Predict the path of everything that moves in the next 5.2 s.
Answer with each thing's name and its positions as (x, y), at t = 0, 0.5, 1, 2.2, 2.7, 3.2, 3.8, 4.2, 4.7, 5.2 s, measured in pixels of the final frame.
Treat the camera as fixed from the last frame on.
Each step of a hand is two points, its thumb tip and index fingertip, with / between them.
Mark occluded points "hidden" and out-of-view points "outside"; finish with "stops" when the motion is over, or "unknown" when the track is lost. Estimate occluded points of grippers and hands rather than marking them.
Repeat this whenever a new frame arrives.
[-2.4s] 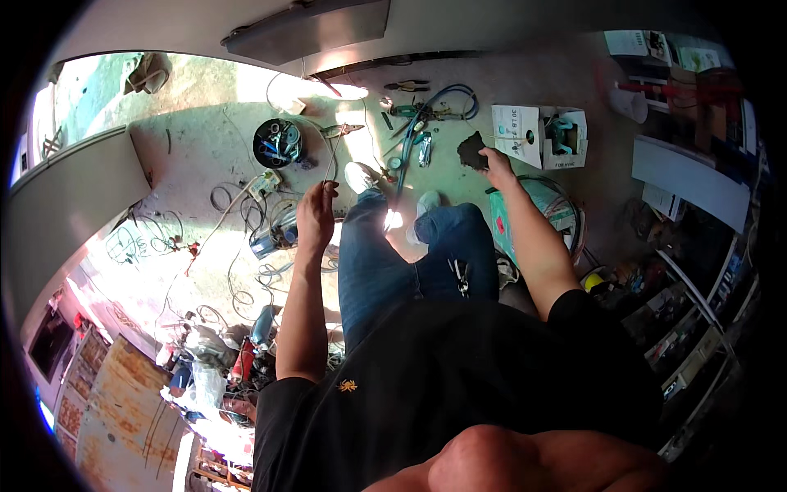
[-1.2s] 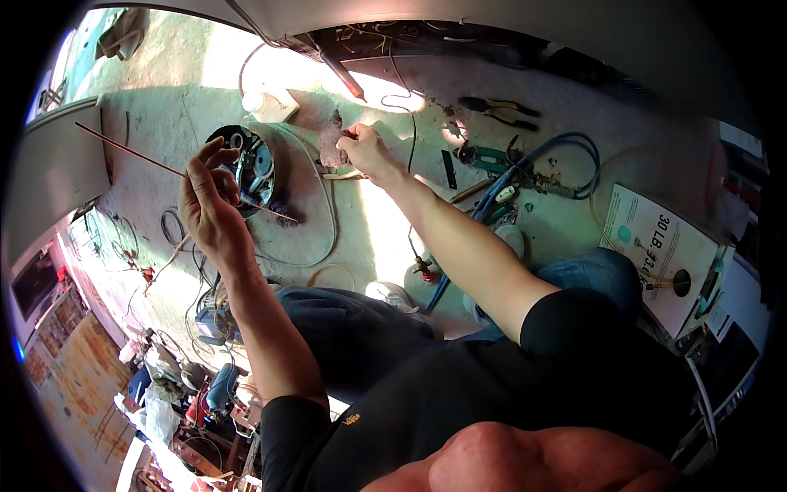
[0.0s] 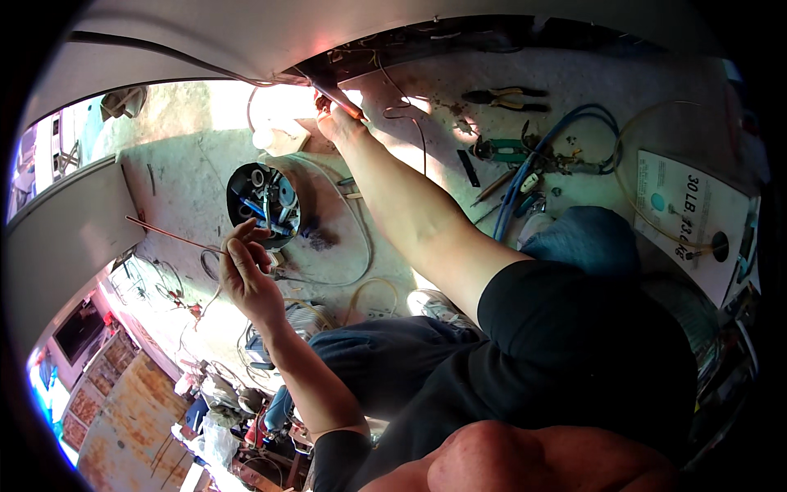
thin copper brazing rod: (207, 248) (215, 248) (213, 226) (216, 248) (215, 250) (214, 249) (215, 249) (219, 240) (280, 171) (368, 171)
small dark scrap piece: (322, 105) (323, 117) (342, 83) (329, 86) hidden hidden hidden hidden hidden hidden
left hand: (229, 241)/(251, 220) (233, 243)/(254, 223) (235, 219)/(257, 200) (239, 242)/(260, 222) (236, 243)/(257, 224) (237, 242)/(259, 223) (240, 244)/(260, 225) (240, 239)/(260, 219) (295, 168)/(320, 163) (377, 180)/(379, 189)
right hand: (329, 85)/(327, 84) (331, 111)/(333, 105) (333, 81)/(341, 75) (320, 84)/(324, 77) (320, 84)/(323, 77) (323, 84)/(325, 77) (323, 89)/(323, 81) (351, 100)/(342, 97) (384, 249)/(401, 237) (563, 170)/(562, 149)

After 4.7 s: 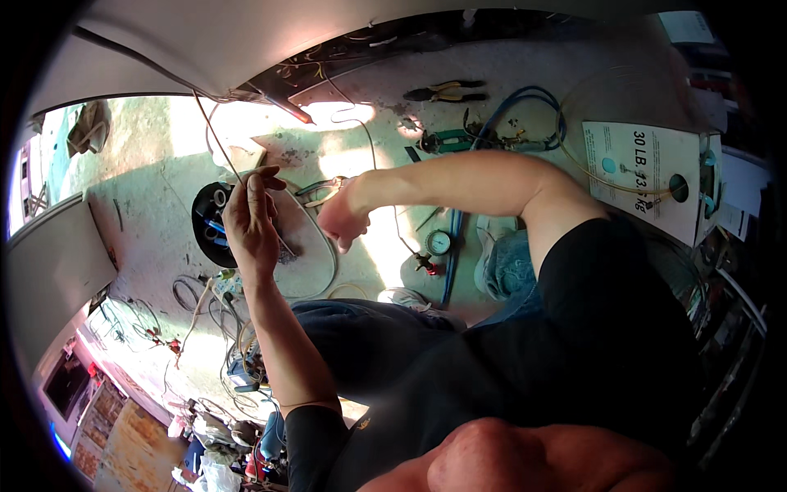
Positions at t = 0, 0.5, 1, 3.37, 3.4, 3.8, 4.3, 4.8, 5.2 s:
thin copper brazing rod: (240, 181) (322, 173) (333, 180) (335, 220) stops
gas torch with blue hoses: (528, 144) (526, 141) (520, 142) (529, 122) (528, 122) (524, 122) (521, 126) (513, 124) (509, 117)
left hand: (253, 174)/(275, 170) (329, 181)/(333, 191) (330, 193)/(327, 205) (277, 104)/(273, 110) (277, 108)/(271, 113) (287, 124)/(283, 119) (288, 110)/(285, 94) (288, 101)/(285, 81) (300, 196)/(294, 192)
right hand: (347, 252)/(361, 238) (509, 153)/(505, 134) (524, 153)/(522, 133) (521, 130)/(514, 131) (520, 129)/(513, 131) (516, 129)/(511, 132) (512, 133)/(509, 137) (505, 132)/(501, 135) (502, 128)/(499, 131)

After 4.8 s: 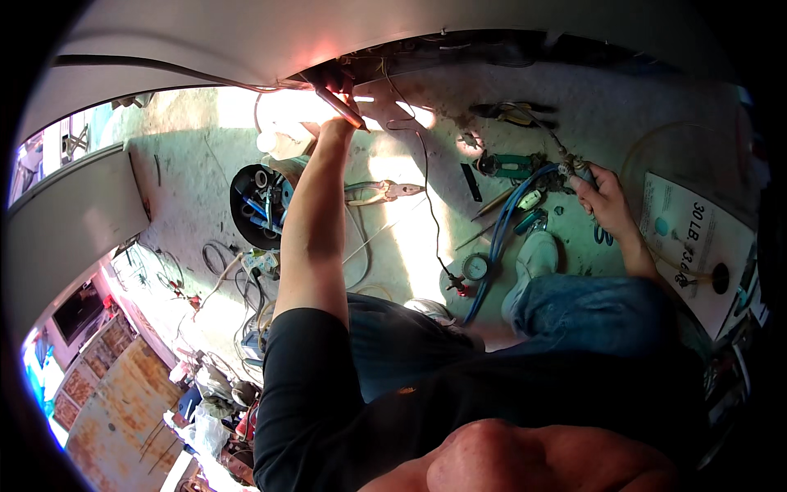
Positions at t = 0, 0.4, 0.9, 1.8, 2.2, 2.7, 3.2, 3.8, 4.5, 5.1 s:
thin copper brazing rod: (378, 234) (378, 234) (378, 234) (378, 234) (378, 234) (378, 234) (378, 234) (378, 234) (378, 234) (341, 236)
gas torch with blue hoses: (583, 173) (581, 164) (604, 158) (650, 258) (624, 235) (569, 192) (547, 189) (532, 183) (523, 169) (523, 121)
teal lighter: (525, 224) (525, 224) (525, 224) (519, 211) (508, 144) (401, 133) (393, 130) (395, 136) (423, 251) (427, 266)
left hand: (350, 86)/(349, 64) (348, 188)/(342, 182) (300, 292)/(312, 294) (524, 220)/(523, 212) (509, 169)/(516, 155) (413, 125)/(434, 154) (413, 116)/(419, 150) (418, 125)/(417, 158) (409, 259)/(404, 250) (364, 228)/(358, 226)
right hand: (573, 178)/(568, 178) (571, 172)/(567, 173) (586, 163)/(585, 155) (636, 257)/(636, 247) (641, 229)/(600, 230) (596, 164)/(548, 203) (571, 157)/(521, 202) (549, 153)/(510, 198) (516, 167)/(503, 180) (504, 132)/(509, 137)

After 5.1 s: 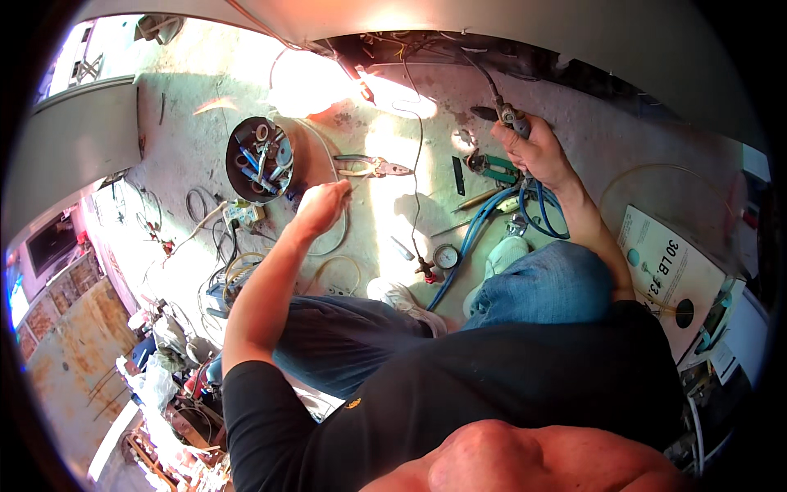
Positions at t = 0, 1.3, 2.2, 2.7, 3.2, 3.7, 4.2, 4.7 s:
thin copper brazing rod: (325, 203) (145, 255) (254, 151) (269, 136) (292, 147) (302, 146) (294, 145) (295, 141)
gas torch with blue hoses: (518, 124) (531, 90) (438, 61) (437, 58) (438, 60) (440, 64) (439, 68) (444, 70)
left hand: (348, 198)/(343, 194) (145, 268)/(143, 249) (274, 123)/(286, 110) (308, 87)/(316, 76) (331, 85)/(336, 77) stops
right hand: (497, 129)/(502, 136) (520, 101)/(521, 80) (421, 69)/(440, 56) (419, 65)/(439, 60) (418, 67)/(438, 60) (421, 69)/(438, 62) (420, 72)/(432, 63) (425, 72)/(439, 67)

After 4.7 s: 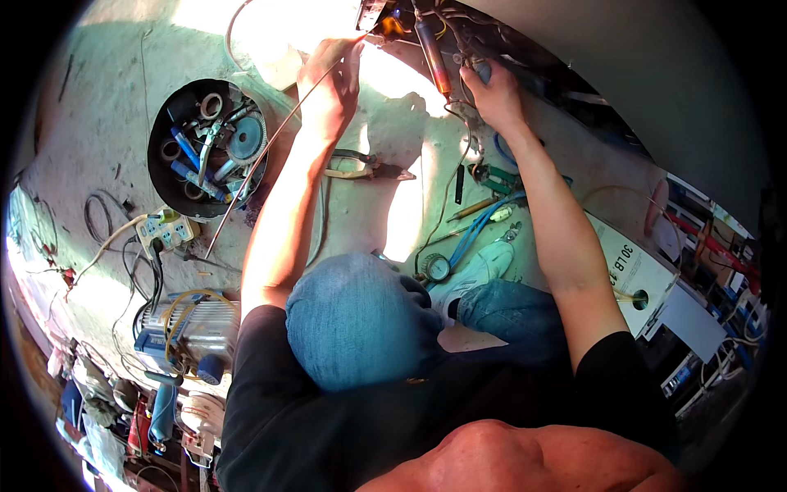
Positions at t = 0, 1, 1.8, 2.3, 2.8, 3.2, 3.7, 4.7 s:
thin copper brazing rod: (283, 125) (301, 131) (292, 128) (291, 125) (292, 129) (298, 128) (219, 160) (127, 165)
left hand: (357, 47)/(361, 37) (359, 56)/(361, 48) (355, 55)/(355, 48) (347, 55)/(352, 46) (348, 55)/(353, 45) (361, 53)/(362, 48) (266, 109)/(282, 97) (146, 124)/(162, 106)
right hand: (462, 68)/(470, 65) (457, 60)/(474, 59) (455, 49)/(469, 54) (452, 48)/(468, 53) (451, 61)/(467, 58) (458, 63)/(471, 61) stops

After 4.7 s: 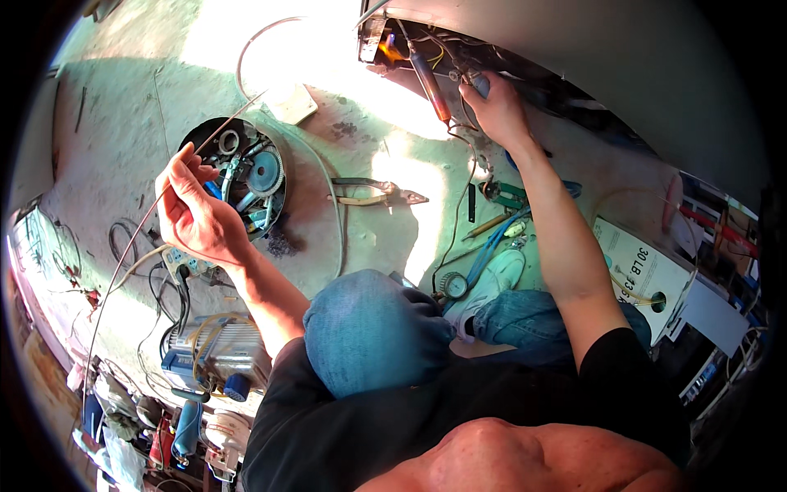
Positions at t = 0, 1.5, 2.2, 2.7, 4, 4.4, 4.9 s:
thin copper brazing rod: (157, 200) (248, 191) (307, 175) stops
left hand: (172, 165)/(186, 146) (323, 115)/(327, 100) (358, 95)/(359, 85) stops

